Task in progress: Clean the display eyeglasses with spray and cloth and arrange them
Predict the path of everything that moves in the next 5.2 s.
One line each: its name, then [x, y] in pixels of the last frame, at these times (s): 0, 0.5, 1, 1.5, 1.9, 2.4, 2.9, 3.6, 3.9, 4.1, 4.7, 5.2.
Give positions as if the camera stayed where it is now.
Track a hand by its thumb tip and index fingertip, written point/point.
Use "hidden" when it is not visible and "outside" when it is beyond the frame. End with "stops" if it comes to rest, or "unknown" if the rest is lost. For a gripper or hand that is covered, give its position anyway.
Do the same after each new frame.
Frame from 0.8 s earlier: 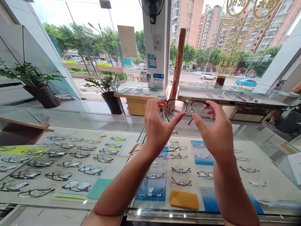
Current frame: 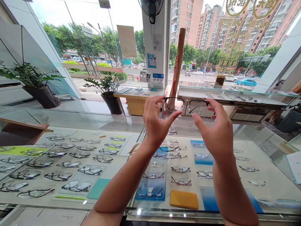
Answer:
black half-rim eyeglasses: [186, 105] [185, 105] [185, 105] [185, 106] [185, 105] [185, 105] [184, 117] [185, 119] [186, 114] [186, 108] [184, 126] [176, 139]
left hand: [183, 112]/[166, 98] [181, 111]/[165, 96] [179, 110]/[165, 97] [181, 114]/[163, 97] [180, 113]/[164, 96] [178, 111]/[165, 95] [180, 122]/[182, 103] [179, 122]/[179, 102] [175, 110]/[174, 105] [185, 116]/[184, 118] [181, 122]/[178, 123] [169, 134]/[170, 134]
right hand: [195, 115]/[205, 99] [196, 114]/[206, 97] [195, 114]/[205, 96] [211, 104]/[204, 101] [209, 104]/[202, 102] [207, 106]/[202, 102] [187, 120]/[187, 122] [184, 121]/[184, 122] [186, 115]/[185, 115] [187, 112]/[185, 113] [190, 124]/[187, 121] [198, 135]/[198, 133]

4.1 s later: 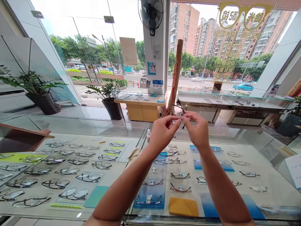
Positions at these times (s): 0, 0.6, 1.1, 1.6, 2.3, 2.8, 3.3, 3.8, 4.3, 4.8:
black half-rim eyeglasses: [181, 114] [178, 125] [173, 141] [173, 139] [171, 137] [167, 134] stops
dark thin-framed eyeglasses: [169, 138] [169, 138] [169, 138] [169, 138] [169, 138] [171, 140] [173, 136] [177, 138] [176, 145] [177, 145]
left hand: [182, 121]/[181, 123] [178, 127]/[176, 128] [168, 139]/[169, 139] [167, 139]/[168, 139] [167, 137]/[167, 137] [166, 137]/[166, 137] [167, 133]/[167, 134] [174, 137]/[172, 138] [176, 144]/[174, 145] [178, 146]/[176, 147]
right hand: [183, 117]/[182, 118] [186, 128]/[183, 125] [197, 139]/[196, 138] [192, 137]/[194, 141] [194, 134]/[194, 143] [194, 134]/[193, 144] [195, 134]/[193, 143] [190, 134]/[190, 145] [179, 144]/[180, 143] [178, 146]/[181, 142]

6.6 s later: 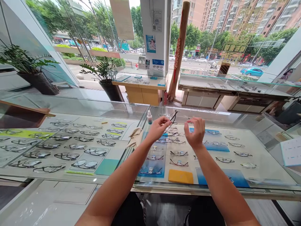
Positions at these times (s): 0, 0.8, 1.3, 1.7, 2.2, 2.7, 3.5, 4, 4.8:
dark thin-framed eyeglasses: [173, 120] [178, 122] [175, 120] [176, 121] [181, 126] [185, 125] [187, 124] [181, 124] [185, 123]
small spray bottle: [150, 117] [150, 117] [150, 117] [150, 117] [150, 117] [149, 116] [154, 117] [162, 125] [169, 129]
left hand: [172, 122]/[170, 124] [174, 122]/[172, 124] [167, 116]/[165, 117] [168, 118]/[166, 119] [176, 125]/[175, 126] [153, 116]/[146, 111] [157, 111]/[158, 118] [163, 114]/[167, 128] [173, 121]/[170, 133]
right hand: [186, 123]/[187, 124] [182, 124]/[183, 118] [183, 123]/[186, 121] [187, 121]/[191, 119] [174, 129]/[173, 125] [179, 125]/[176, 125] [181, 123]/[179, 125] [178, 126]/[174, 128] [182, 122]/[180, 125]

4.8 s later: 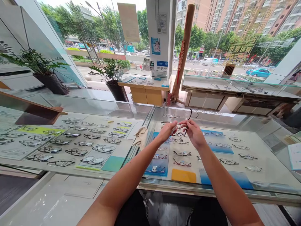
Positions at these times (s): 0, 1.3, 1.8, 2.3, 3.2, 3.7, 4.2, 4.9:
small spray bottle: [174, 128] [155, 116] stops
beige cleaning cloth: [141, 132] [141, 132] [141, 132] [141, 133] [151, 142] [177, 117] [180, 118] [181, 120]
left hand: [177, 120]/[175, 132] [157, 121]/[156, 118] [153, 119]/[149, 113] [146, 143]/[141, 139] [149, 127]/[144, 131] [178, 112]/[173, 116] [177, 117]/[176, 118] [180, 118]/[181, 122]
right hand: [187, 122]/[184, 124] [190, 120]/[188, 122] [192, 120]/[189, 121] [192, 120]/[189, 122] [193, 120]/[190, 122] [189, 124]/[186, 126] [185, 124]/[182, 128] [186, 125]/[184, 130]

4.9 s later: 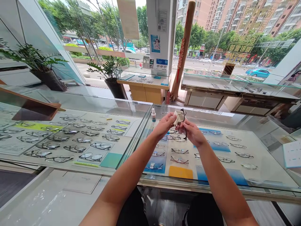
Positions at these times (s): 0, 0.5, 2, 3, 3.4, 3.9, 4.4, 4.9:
beige cleaning cloth: [178, 117] [177, 118] [179, 119] [180, 124] [180, 118] stops
left hand: [178, 115]/[178, 119] [173, 112]/[175, 121] [178, 122]/[179, 118] [179, 117]/[178, 123] [179, 121]/[180, 118] [177, 118]/[177, 120] [178, 117]/[178, 119] [174, 113]/[178, 118]
right hand: [183, 123]/[181, 128] [184, 123]/[181, 128] [182, 124]/[181, 129] [178, 128]/[176, 133] [181, 125]/[179, 129] stops

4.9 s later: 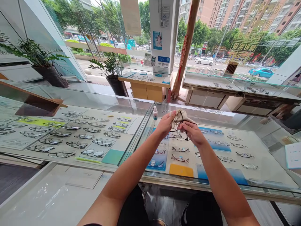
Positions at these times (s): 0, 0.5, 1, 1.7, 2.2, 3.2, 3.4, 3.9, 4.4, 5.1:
dark thin-framed eyeglasses: [183, 125] [196, 120] [191, 121] [188, 122] [187, 121] [188, 122] [188, 121] [188, 122] [186, 122] [185, 121]
beige cleaning cloth: [181, 118] [186, 124] [187, 128] [185, 126] [184, 127] [184, 126] [184, 126] [186, 125] [183, 126] [182, 126]
left hand: [177, 111]/[180, 116] [182, 117]/[185, 123] [190, 125]/[191, 126] [187, 120]/[190, 120] [185, 118]/[188, 118] [188, 123]/[188, 122] [187, 121]/[188, 119] [184, 119]/[187, 121] [187, 122]/[187, 119] [184, 118]/[187, 119]
right hand: [183, 123]/[180, 129] [198, 116]/[193, 119] [191, 117]/[186, 120] [189, 118]/[184, 120] [185, 120]/[182, 119] [188, 118]/[188, 120] [188, 118]/[187, 119] [190, 117]/[187, 118] [187, 118]/[185, 119] [186, 118]/[184, 119]

